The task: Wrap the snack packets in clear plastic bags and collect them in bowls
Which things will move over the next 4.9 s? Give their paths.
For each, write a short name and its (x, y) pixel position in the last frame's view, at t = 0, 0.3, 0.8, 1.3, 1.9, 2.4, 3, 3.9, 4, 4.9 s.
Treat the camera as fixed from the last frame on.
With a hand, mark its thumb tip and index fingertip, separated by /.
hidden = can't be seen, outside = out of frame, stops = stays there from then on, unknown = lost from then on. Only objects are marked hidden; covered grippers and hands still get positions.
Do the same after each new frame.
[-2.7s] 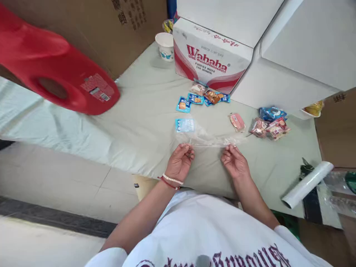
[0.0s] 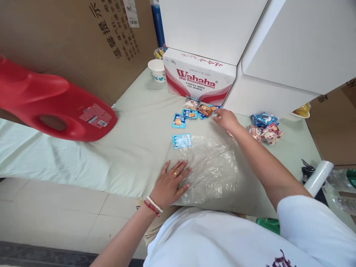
clear plastic wrap sheet: (209, 169) (206, 170) (209, 171) (206, 173) (206, 175) (205, 177) (206, 156) (197, 165) (198, 166) (207, 163)
brown snack packet: (205, 110) (205, 109) (201, 166) (204, 166) hidden hidden hidden hidden hidden hidden
left hand: (187, 184)/(191, 170) (184, 179)/(189, 166) (185, 181)/(188, 167) (184, 184)/(184, 168) (179, 182)/(182, 167) (179, 202)/(185, 196) (182, 157)/(182, 159) (179, 159)/(179, 159) (178, 161)/(177, 162) (205, 163)/(199, 154)
right hand: (213, 117)/(214, 114) (206, 113)/(208, 107) (208, 175)/(199, 161) (196, 100)/(195, 98) (208, 163)/(206, 164) (223, 205)/(217, 191) (229, 157)/(230, 160) (211, 176)/(198, 178) (212, 177)/(199, 178) (216, 161)/(211, 159)

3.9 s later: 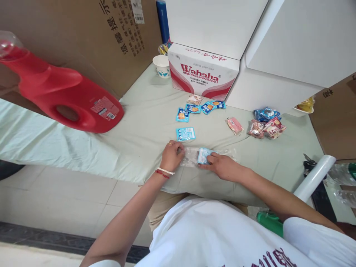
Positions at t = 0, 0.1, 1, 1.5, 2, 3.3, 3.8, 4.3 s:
clear plastic wrap sheet: (200, 156) (201, 157) (210, 155) (224, 155) (264, 140) stops
brown snack packet: hidden hidden hidden (224, 157) (264, 140) stops
light blue snack packet: (205, 156) (205, 156) (210, 154) (226, 150) hidden hidden hidden hidden
white paper cup with teal pattern: (162, 66) (162, 66) (162, 66) (162, 66) (162, 66) (159, 62) (180, 119) (204, 153)
left hand: (183, 150)/(183, 151) (182, 152)/(181, 153) (207, 155)/(202, 146) (218, 159)/(213, 150) (190, 169)/(188, 166) (162, 72)/(159, 68) (168, 134)/(175, 132) (192, 164)/(198, 163)
right hand: (213, 167)/(201, 169) (214, 168)/(201, 169) (219, 153)/(213, 151) (232, 155)/(228, 152) (270, 137)/(268, 138) unknown

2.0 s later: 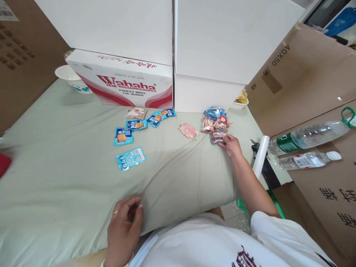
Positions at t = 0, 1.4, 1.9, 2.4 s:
white paper cup with teal pattern: (73, 79) (66, 75) (107, 149) (155, 178)
left hand: (141, 205)/(140, 200) (77, 88)/(71, 83) (92, 175)/(106, 167) (144, 197)/(152, 192)

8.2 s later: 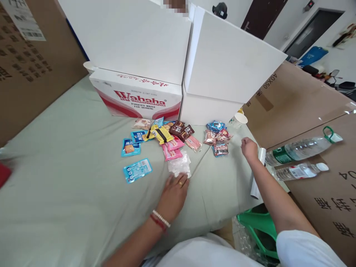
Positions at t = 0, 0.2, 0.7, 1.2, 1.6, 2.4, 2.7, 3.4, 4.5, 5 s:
clear plastic wrap sheet: (220, 150) (220, 150) (220, 150) (220, 150) (220, 150) (220, 150) (220, 150) (220, 150) (192, 194) (193, 194)
brown snack packet: (220, 150) (220, 150) (220, 150) (220, 150) (220, 150) (220, 150) (220, 150) (220, 150) (193, 194) (193, 194)
small clear plastic bag: (179, 169) (175, 181) (171, 189) (167, 188) (172, 200) (162, 194) (156, 192) (153, 239) (187, 222) (186, 224)
clear plastic bowl: hidden hidden (238, 130) (235, 138) (235, 138) (241, 131) (257, 144) (202, 189) (201, 198) (203, 197)
left hand: (185, 187)/(191, 181) (177, 201)/(185, 193) (152, 201)/(154, 196) (157, 194)/(161, 193) (164, 201)/(167, 195) (149, 206)/(143, 198) (143, 209)/(137, 201) (150, 214)/(154, 208) (183, 195)/(185, 183) (183, 196)/(185, 187)

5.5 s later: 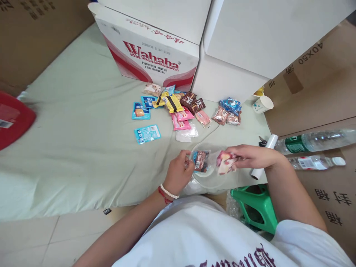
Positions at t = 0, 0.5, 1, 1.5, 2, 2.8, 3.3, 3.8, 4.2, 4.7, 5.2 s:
small clear plastic bag: (192, 185) (190, 185) (191, 191) (182, 193) (184, 195) (192, 190) (191, 191) (191, 191) (191, 192) hidden hidden
clear plastic bowl: (207, 166) (206, 167) (208, 170) (209, 167) (209, 167) (209, 167) (209, 168) (210, 168) (210, 169) (209, 173) (208, 175)
wrapped red and cream snack packet: (226, 162) (204, 171) (203, 171) (208, 171) (208, 171) (208, 171) (208, 171) (208, 171) hidden hidden hidden
wrapped pinkish-brown snack packet: (220, 116) (220, 116) (220, 116) (220, 117) (228, 114) (212, 158) stops
large wrapped blue snack packet: (231, 105) (231, 105) (231, 105) (231, 105) (231, 105) (231, 105) (231, 107) (234, 132) (202, 167) (202, 170) (202, 170)
left hand: (191, 161)/(192, 156) (190, 161)/(190, 155) (193, 162)/(192, 157) (185, 170)/(186, 170) (191, 169)/(185, 160) (195, 167)/(191, 161) (185, 171)/(184, 169) (193, 168)/(189, 161) (193, 169)/(194, 157) (200, 165)/(194, 162) (195, 164)/(190, 162)
right hand: (231, 165)/(228, 161) (213, 170)/(213, 169) (204, 171)/(203, 173) (216, 120)/(211, 109) (227, 121)/(225, 120) (236, 120)/(237, 120) (229, 109)/(235, 102) (233, 133)/(234, 127) (210, 167)/(204, 159) (227, 141)/(223, 144) (230, 115)/(233, 118)

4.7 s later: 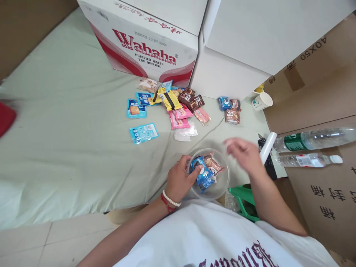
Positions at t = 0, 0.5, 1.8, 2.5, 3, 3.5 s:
wrapped brown and white snack packet: (233, 116) (230, 118) (215, 182) stops
wrapped brown and orange snack packet: (235, 105) (235, 105) (234, 104) (219, 155) (214, 160) (214, 160)
left hand: (200, 166)/(193, 162) (194, 165)/(189, 162) (191, 165)/(189, 168) (191, 164)/(190, 167) (190, 168)/(186, 175) (194, 175)/(190, 165)
right hand: (227, 140)/(222, 143) (229, 113)/(232, 116) (230, 102)/(229, 102) (223, 158)/(222, 155) (237, 117)/(234, 120) unknown

